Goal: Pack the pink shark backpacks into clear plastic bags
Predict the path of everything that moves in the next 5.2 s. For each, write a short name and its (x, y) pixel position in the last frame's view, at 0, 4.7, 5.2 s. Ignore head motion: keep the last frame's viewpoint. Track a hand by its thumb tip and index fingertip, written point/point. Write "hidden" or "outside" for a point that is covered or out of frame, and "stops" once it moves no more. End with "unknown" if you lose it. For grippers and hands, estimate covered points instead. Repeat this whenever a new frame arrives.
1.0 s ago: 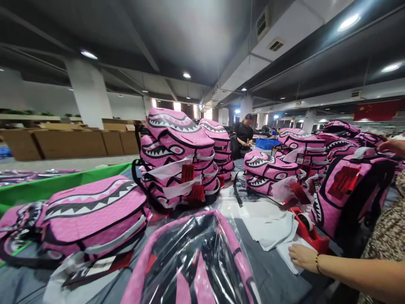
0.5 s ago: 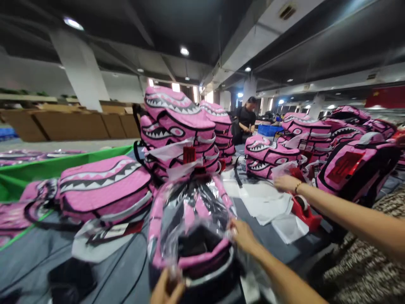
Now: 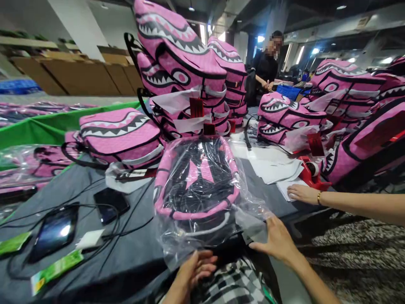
left hand: (194, 254)/(202, 259) (215, 217)/(226, 205) (211, 281)/(227, 270)

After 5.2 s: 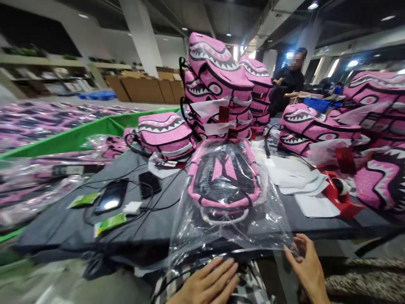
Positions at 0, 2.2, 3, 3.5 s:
clear plastic bag: (225, 203) (223, 198) (222, 199) (223, 190)
right hand: (287, 245)/(296, 238) (300, 245)/(300, 233) (303, 228)/(296, 230) (288, 204)/(284, 210)

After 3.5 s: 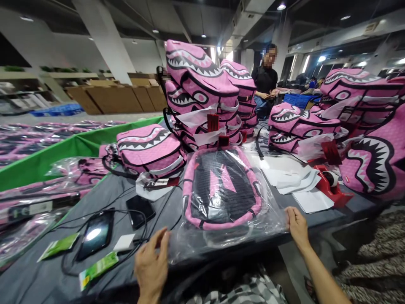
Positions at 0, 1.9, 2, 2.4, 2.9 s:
pink shark backpack: (221, 190) (213, 188) (213, 188) (215, 188) (217, 189)
clear plastic bag: (225, 203) (219, 194) (220, 194) (222, 195) (225, 196)
left hand: (172, 232)/(172, 228) (223, 223)/(221, 221) unknown
right hand: (289, 206)/(285, 211) (330, 195)/(329, 201) (351, 188)/(353, 194) (336, 183)/(344, 192) (334, 193)/(343, 208)

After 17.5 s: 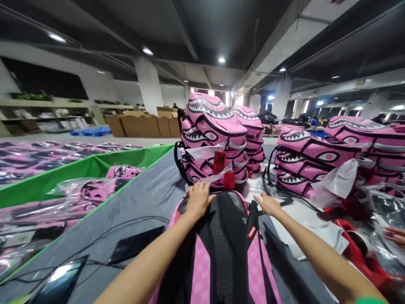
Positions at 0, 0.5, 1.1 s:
pink shark backpack: (218, 253) (209, 251) (225, 286)
left hand: (215, 196)/(214, 187) (246, 210)/(248, 211) (248, 215)/(252, 210)
right hand: (253, 196)/(256, 201) (240, 227)/(243, 224) (243, 215)/(247, 205)

